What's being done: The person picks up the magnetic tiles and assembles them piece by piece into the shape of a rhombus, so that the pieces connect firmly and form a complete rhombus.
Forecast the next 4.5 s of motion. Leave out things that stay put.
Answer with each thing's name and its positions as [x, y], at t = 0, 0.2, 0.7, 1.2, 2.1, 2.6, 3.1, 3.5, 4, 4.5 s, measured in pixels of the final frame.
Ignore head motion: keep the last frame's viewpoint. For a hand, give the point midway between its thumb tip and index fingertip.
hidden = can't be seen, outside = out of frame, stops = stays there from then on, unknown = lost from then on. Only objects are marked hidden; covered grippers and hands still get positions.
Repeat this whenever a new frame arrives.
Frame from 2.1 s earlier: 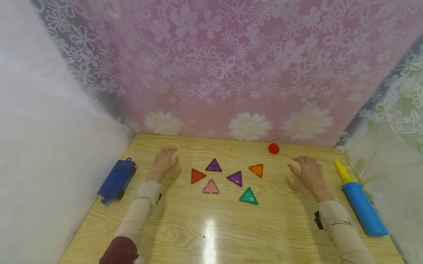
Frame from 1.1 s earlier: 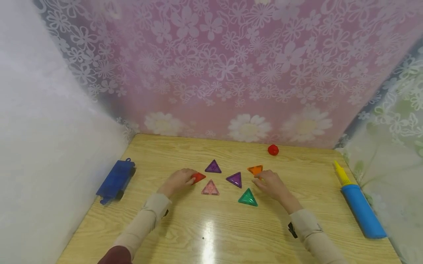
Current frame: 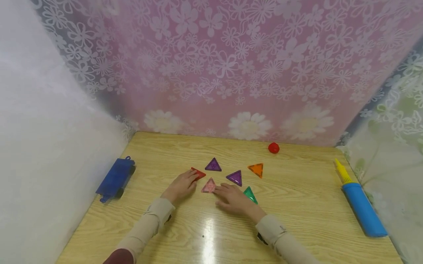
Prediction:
red triangular magnetic tile: [198, 174] [198, 174] [197, 177] [199, 184] [197, 191] [197, 191] [197, 191] [197, 190] [198, 190] [201, 192]
pink triangular magnetic tile: [210, 187] [210, 186] [210, 189] [213, 194] [213, 201] [213, 200] [211, 200] [210, 198] [212, 197] [212, 195]
left hand: [202, 177] [201, 178] [201, 181] [202, 189] [201, 189] [202, 192] [203, 193] [202, 193] [204, 193] [210, 194]
right hand: [220, 196] [219, 197] [221, 200] [224, 203] [219, 197] [215, 198] [215, 196] stops

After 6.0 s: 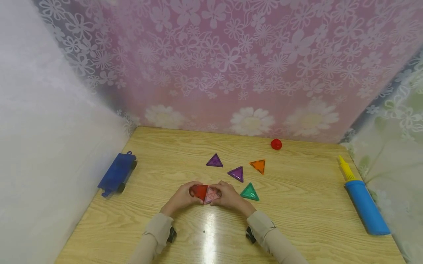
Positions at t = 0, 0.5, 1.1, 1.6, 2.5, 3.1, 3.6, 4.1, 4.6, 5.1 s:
purple triangular magnetic tile: [215, 161] [215, 161] [215, 161] [214, 161] [213, 167] [213, 174] [215, 180] stops
right hand: [214, 194] [214, 195] [220, 176] [222, 172] [220, 180] [220, 189] [222, 191] [221, 178] stops

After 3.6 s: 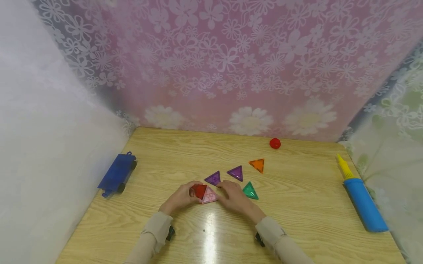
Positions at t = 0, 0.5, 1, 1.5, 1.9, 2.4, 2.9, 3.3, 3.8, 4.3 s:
right hand: [222, 190] [220, 177] [219, 177] [219, 178] [222, 179] [221, 181] [218, 183] [215, 187] stops

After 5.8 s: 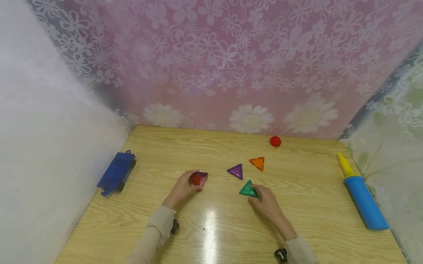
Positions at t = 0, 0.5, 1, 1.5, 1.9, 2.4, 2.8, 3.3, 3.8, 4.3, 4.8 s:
purple triangular magnetic tile: [237, 171] [237, 171] [237, 171] [237, 171] [237, 171] [237, 171] [236, 170] [237, 172] [240, 181] [242, 189] [242, 189]
green triangular magnetic tile: [249, 190] [248, 190] [241, 194] [229, 200] [226, 201] [226, 202] [227, 202] [228, 202] [224, 200] stops
left hand: [205, 178] [201, 176] [202, 176] [201, 176] [201, 175] [216, 185] [230, 205] [228, 207] [225, 205] [224, 203] [228, 194]
right hand: [254, 191] [255, 194] [249, 199] [236, 206] [233, 208] [241, 190] [241, 182] [243, 182] [247, 190] [248, 196] [248, 188]

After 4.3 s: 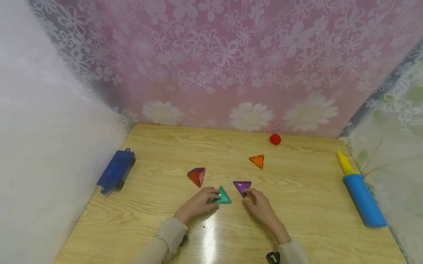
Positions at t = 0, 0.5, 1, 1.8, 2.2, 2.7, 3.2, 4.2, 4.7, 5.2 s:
purple triangular magnetic tile: [242, 187] [242, 187] [241, 189] [237, 191] stops
left hand: [224, 201] [228, 192] [229, 193] [232, 189] stops
right hand: [248, 194] [248, 186] [244, 189] [237, 191] [237, 192] [237, 192] [237, 193] [251, 176] [258, 173] [256, 177]

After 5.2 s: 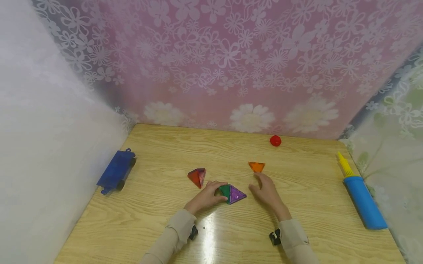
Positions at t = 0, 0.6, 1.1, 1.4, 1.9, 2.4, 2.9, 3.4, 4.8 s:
orange triangular magnetic tile: [257, 167] [253, 177] [252, 181] [252, 181] [252, 181] [252, 182] [246, 185] [244, 185] [241, 189]
right hand: [256, 179] [252, 190] [255, 191] [260, 183] [259, 181] [258, 182] [252, 185] [250, 185] [242, 190]

